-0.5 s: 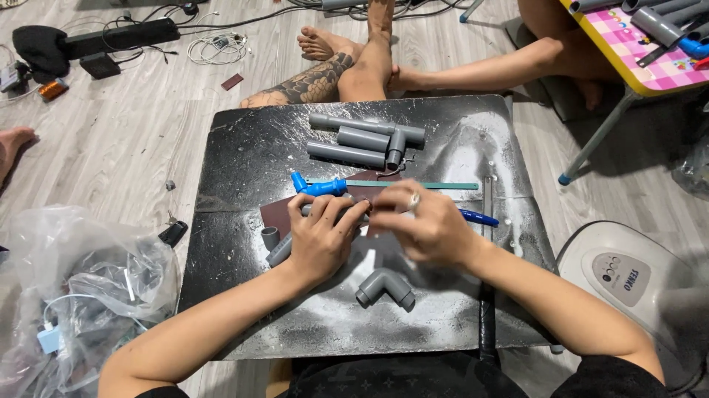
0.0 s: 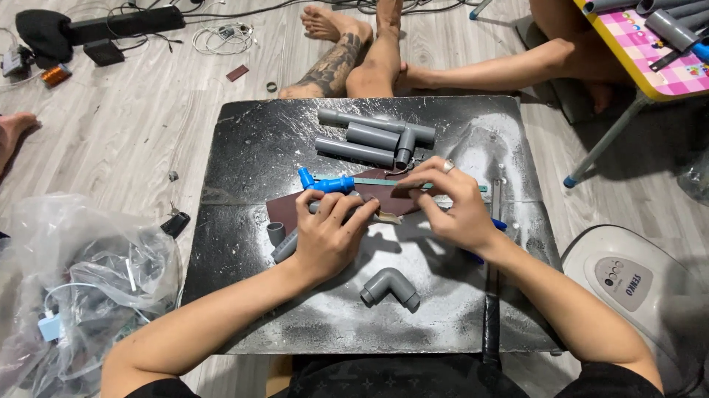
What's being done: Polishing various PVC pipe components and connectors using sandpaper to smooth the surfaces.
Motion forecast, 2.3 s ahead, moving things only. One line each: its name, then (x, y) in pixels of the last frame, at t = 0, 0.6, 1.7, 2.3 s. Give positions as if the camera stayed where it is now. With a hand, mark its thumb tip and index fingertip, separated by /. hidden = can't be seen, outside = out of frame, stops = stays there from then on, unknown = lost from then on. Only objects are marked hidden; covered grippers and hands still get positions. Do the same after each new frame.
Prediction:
small dark red sandpaper piece: (399, 199) (411, 200) (408, 238) (408, 237)
short gray PVC pipe piece: (340, 206) (340, 205) (356, 222) (360, 220)
right hand: (416, 190)/(403, 184) (406, 202)/(407, 203) (411, 219)/(393, 229) (411, 228)/(396, 229)

